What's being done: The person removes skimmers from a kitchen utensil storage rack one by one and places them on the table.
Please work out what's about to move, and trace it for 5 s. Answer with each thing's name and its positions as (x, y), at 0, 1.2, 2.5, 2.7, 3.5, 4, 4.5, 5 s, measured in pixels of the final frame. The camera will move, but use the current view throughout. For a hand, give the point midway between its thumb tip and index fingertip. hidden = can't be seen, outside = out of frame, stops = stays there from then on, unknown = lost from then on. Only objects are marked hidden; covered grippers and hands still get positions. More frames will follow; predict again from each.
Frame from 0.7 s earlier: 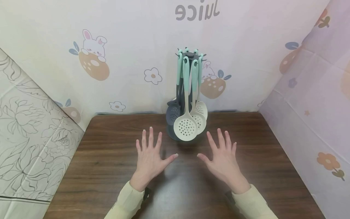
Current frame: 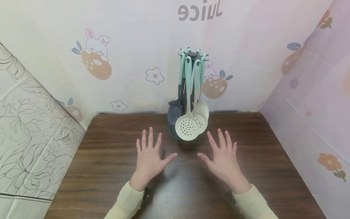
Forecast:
left hand: (173, 144) (170, 151) (164, 157) stops
right hand: (209, 144) (214, 145) (196, 103) (195, 105) (193, 108) (193, 109) stops

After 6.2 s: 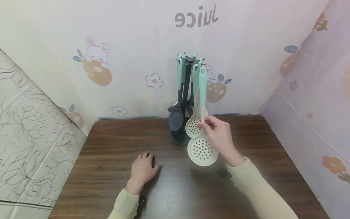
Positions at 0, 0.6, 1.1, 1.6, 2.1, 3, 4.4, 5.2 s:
white skimmer with mint handle: (203, 142) (218, 154) (223, 165) (217, 171) stops
right hand: (205, 123) (219, 134) (223, 149) (218, 159) stops

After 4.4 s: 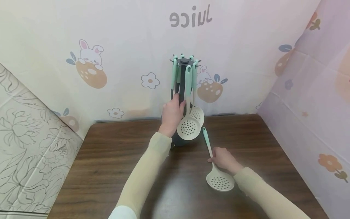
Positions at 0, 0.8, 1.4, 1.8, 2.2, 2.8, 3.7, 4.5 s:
white skimmer with mint handle: (188, 122) (188, 122) (188, 122) (188, 122) (188, 122) (188, 122) (173, 135) (169, 136)
right hand: (217, 161) (216, 161) (216, 162) (206, 142) (196, 116) (188, 104) (184, 102) (184, 101)

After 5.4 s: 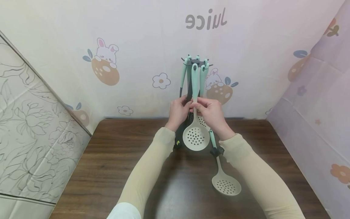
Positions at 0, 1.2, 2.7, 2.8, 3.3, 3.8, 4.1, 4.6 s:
white skimmer with mint handle: (196, 130) (198, 130) (215, 140) (217, 141) (224, 147) (232, 150) (238, 152) (245, 155)
right hand: (197, 102) (199, 102) (214, 112) (215, 113) (221, 118) (228, 122) (235, 123) (241, 126)

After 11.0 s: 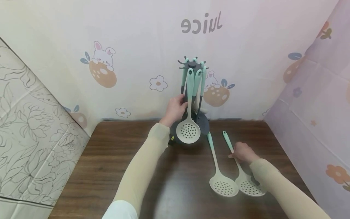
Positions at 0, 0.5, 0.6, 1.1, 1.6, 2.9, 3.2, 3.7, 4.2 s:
white skimmer with mint handle: (188, 125) (188, 125) (188, 125) (188, 125) (188, 125) (186, 128) (187, 131) (193, 134) (193, 136)
right hand: (239, 157) (239, 157) (240, 157) (232, 136) (213, 120) (191, 112) (191, 114) (195, 115) (195, 116)

